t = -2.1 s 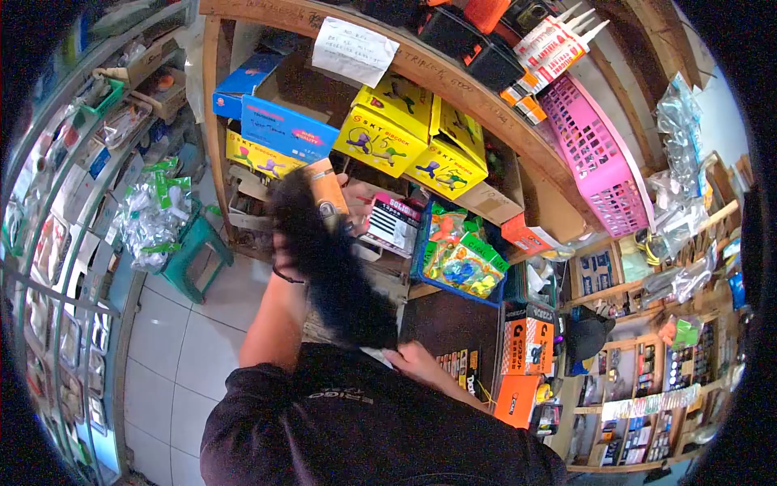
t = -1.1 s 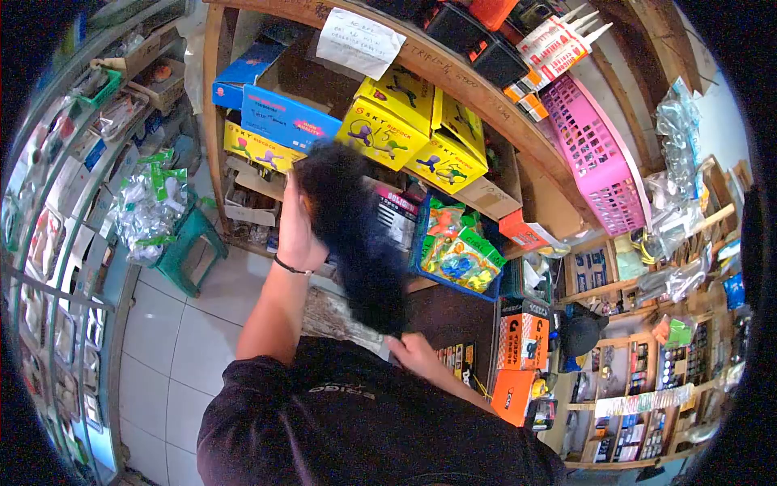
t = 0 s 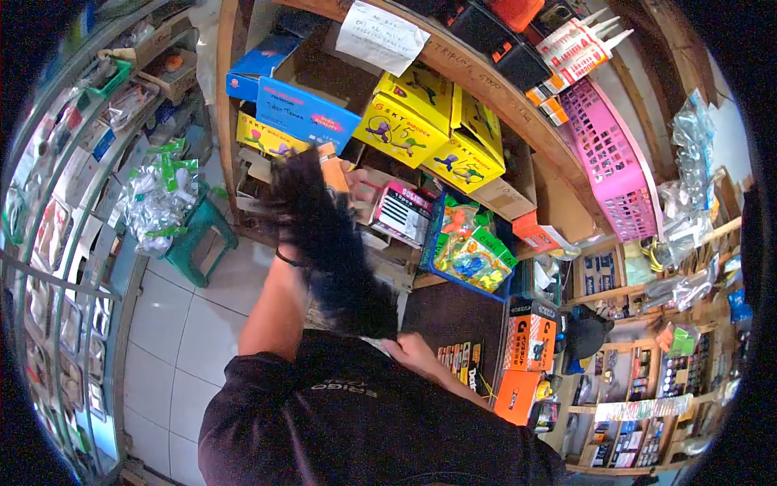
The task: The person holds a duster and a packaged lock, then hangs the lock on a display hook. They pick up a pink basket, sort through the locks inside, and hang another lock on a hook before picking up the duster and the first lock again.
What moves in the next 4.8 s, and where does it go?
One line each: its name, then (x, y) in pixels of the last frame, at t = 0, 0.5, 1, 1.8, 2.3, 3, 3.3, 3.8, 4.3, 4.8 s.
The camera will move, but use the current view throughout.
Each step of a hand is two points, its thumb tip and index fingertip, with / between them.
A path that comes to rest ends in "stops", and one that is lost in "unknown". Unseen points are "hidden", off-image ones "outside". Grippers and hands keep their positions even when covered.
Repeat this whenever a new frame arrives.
black feather duster with pink handle: (333, 261) (327, 260) (330, 258) (334, 259) (348, 247) (367, 239) (349, 246) (425, 223) (401, 229) (365, 235)
padlock on orange card: (330, 173) (327, 178) (329, 182) (324, 178) (313, 182) (299, 187) (303, 191) (311, 198) (311, 198) (295, 204)
left hand: (299, 164)/(352, 155) (298, 168)/(348, 163) (301, 173)/(349, 164) (297, 179)/(337, 163) (278, 172)/(329, 151) (279, 172)/(319, 156) (286, 176)/(328, 163) (285, 177)/(319, 169) (286, 178)/(325, 165) (262, 171)/(310, 147)
right hand: (381, 341)/(395, 347) (387, 335)/(400, 343) (385, 341)/(396, 346) (387, 340)/(397, 348) (387, 336)/(403, 347) (391, 327)/(404, 343) (386, 335)/(398, 344) (415, 319)/(417, 346) (409, 330)/(416, 357) (390, 331)/(399, 352)

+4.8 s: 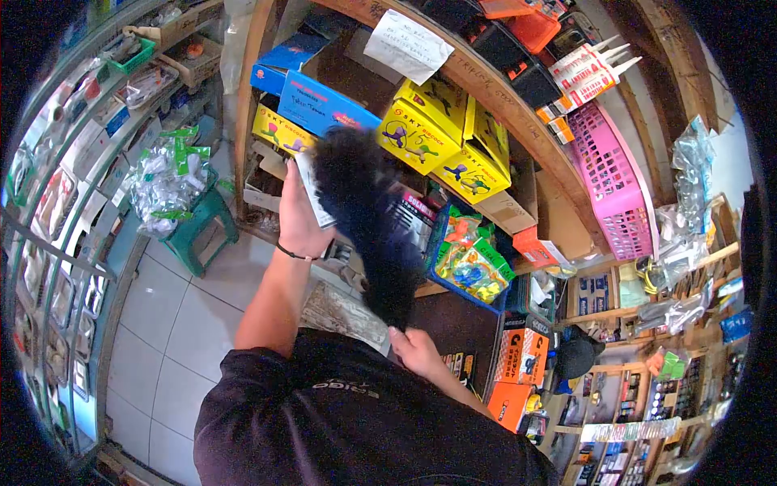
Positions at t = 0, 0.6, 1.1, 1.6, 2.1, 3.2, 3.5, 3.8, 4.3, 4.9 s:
black feather duster with pink handle: (374, 233) (333, 253) (343, 256) (346, 258) (359, 254) (338, 260) (329, 261) (341, 257) (363, 255) (402, 241)
padlock on orange card: (314, 192) (334, 179) (342, 182) (344, 184) hidden (353, 188) (350, 193) (359, 192) (416, 183) (466, 179)
left hand: (287, 157)/(335, 140) (297, 159)/(343, 151) (303, 164)/(351, 153) (302, 176)/(351, 164) (297, 167)/(345, 154) (319, 167)/(366, 162) (320, 175)/(366, 173) (331, 166)/(383, 174) (382, 158)/(431, 162) (424, 150)/(476, 162)
right hand: (392, 329)/(398, 350) (382, 343)/(394, 356) (382, 344)/(393, 358) (384, 349)/(404, 364) (394, 342)/(408, 360) (392, 344)/(400, 364) (386, 347)/(397, 369) (396, 337)/(402, 358) (418, 335)/(425, 347) (437, 323)/(439, 335)

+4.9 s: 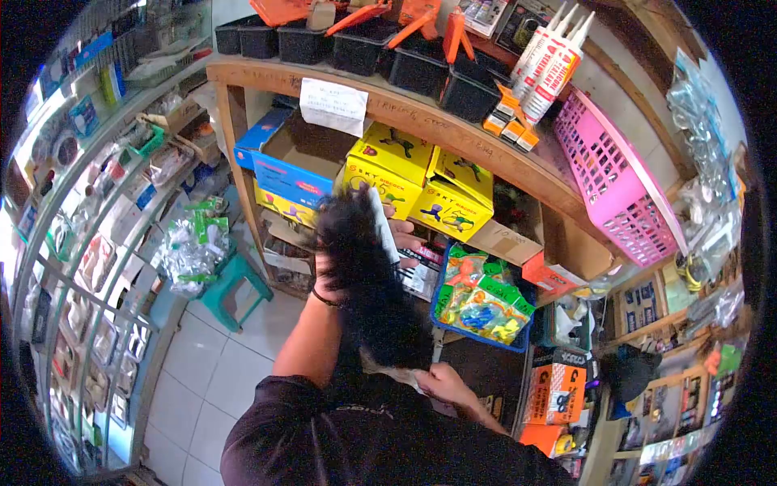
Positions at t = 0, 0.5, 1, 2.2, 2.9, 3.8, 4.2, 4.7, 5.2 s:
black feather duster with pink handle: (374, 292) (402, 300) (435, 286) (394, 303) (446, 282) (410, 303) (417, 286) (387, 294) (386, 302)
padlock on orange card: (381, 226) (435, 229) (421, 239) (453, 237) (416, 235) (447, 236) (438, 231) (427, 226) (425, 228)
left hand: (330, 209)/(390, 206) (403, 209)/(456, 217) (415, 200)/(465, 202) (429, 204)/(479, 218) (395, 196)/(442, 189) (410, 202)/(459, 201) (393, 192)/(452, 193) (384, 199)/(447, 208) (393, 200)/(444, 205)
right hand: (413, 371)/(422, 383) (422, 382)/(430, 397) (421, 379)/(427, 396) (416, 388)/(423, 403) (434, 379)/(437, 396) (430, 389)/(437, 406) (441, 371)/(443, 394) (429, 375)/(435, 398) (423, 383)/(431, 402)

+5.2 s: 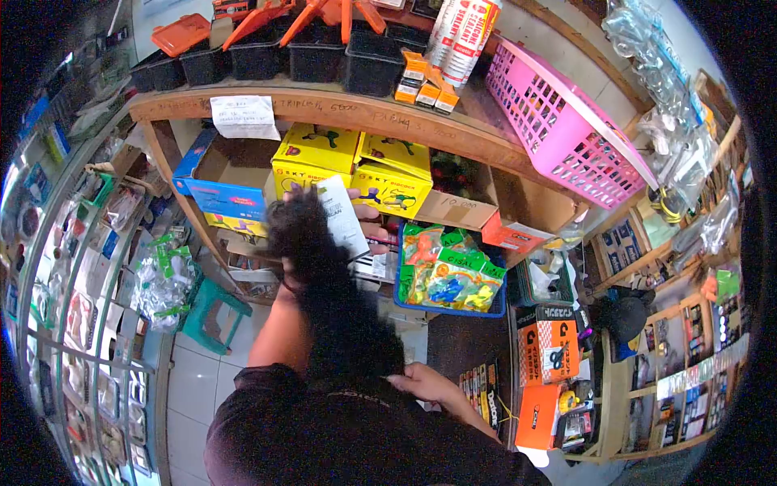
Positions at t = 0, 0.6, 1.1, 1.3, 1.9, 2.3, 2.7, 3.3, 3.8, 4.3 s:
black feather duster with pink handle: (338, 298) (339, 293) (335, 293) (378, 259) (363, 272) (360, 270) (366, 264) (370, 185) (342, 184) (343, 189)
padlock on orange card: (341, 219) (342, 226) (340, 222) (320, 247) (315, 225) (311, 205) (304, 232) (297, 261) (277, 262) (260, 10)
left hand: (302, 198)/(357, 191) (296, 205)/(354, 201) (298, 210)/(360, 201) (288, 197)/(338, 176) (325, 200)/(381, 188) (318, 196)/(383, 192) (287, 192)/(343, 167) (267, 246)/(300, 236) (258, 247)/(263, 243) outside
right hand: (393, 371)/(407, 389) (394, 372)/(404, 387) (390, 377)/(403, 391) (407, 358)/(415, 374) (400, 371)/(411, 384) (409, 360)/(417, 378) (404, 352)/(419, 373) (385, 248)/(400, 270) (349, 203)/(356, 179) (295, 57)/outside

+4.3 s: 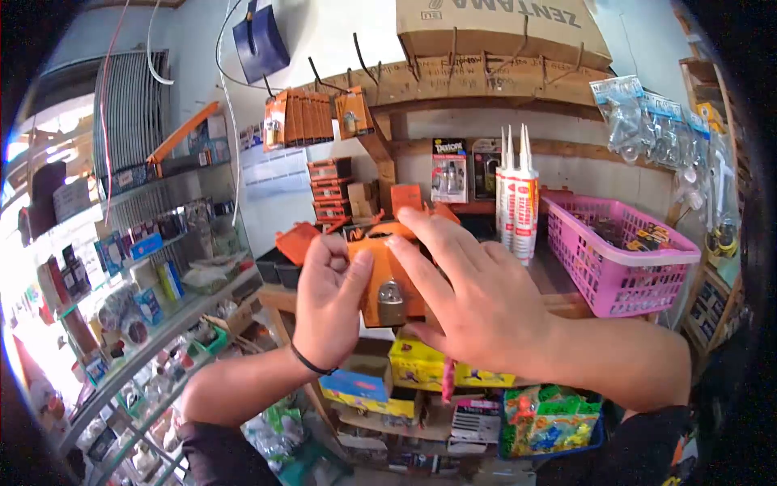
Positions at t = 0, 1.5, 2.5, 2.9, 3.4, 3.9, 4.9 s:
padlock on orange card: (387, 282) (333, 82) (349, 102) (348, 103) (352, 112) stops
left hand: (365, 252)/(356, 252) (300, 85)/(307, 86) (348, 145)/(338, 123) (346, 146)/(336, 129) (354, 200)/(353, 188) (381, 485)/(381, 485) outside
right hand: (422, 330)/(408, 245) (311, 123)/(328, 78) (354, 116)/(341, 101) (357, 123)/(340, 103) (381, 177)/(382, 163) outside outside

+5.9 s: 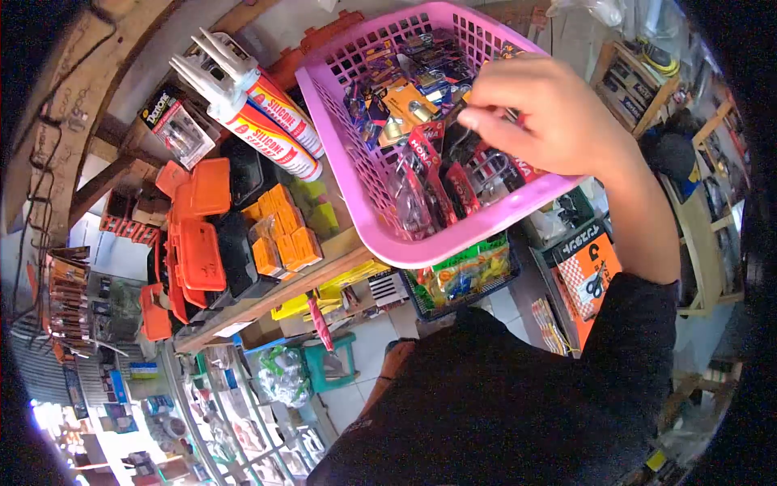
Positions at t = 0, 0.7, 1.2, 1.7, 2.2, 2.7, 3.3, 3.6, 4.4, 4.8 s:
pair of orange padlock packs: (404, 109) (404, 109) (404, 109) (404, 109) (404, 109) (404, 109) (404, 109) (402, 110) (387, 61) (387, 70)
left hand: (411, 354)/(414, 347) (426, 154)/(410, 152) (384, 105)/(381, 106) (380, 110)/(375, 106) (361, 59)/(356, 57) (354, 82)/(346, 82) (400, 85)/(382, 82) (404, 95)/(399, 74) (373, 51)/(364, 35) (370, 54)/(370, 38)
right hand: (481, 115)/(506, 109) (451, 107)/(454, 104) (459, 112)/(458, 107) (455, 114)/(453, 108) (453, 115)/(451, 109) (455, 121)/(455, 112) (455, 121)/(456, 113) (456, 116)/(455, 110) (453, 75)/(458, 72) (449, 75)/(455, 70)

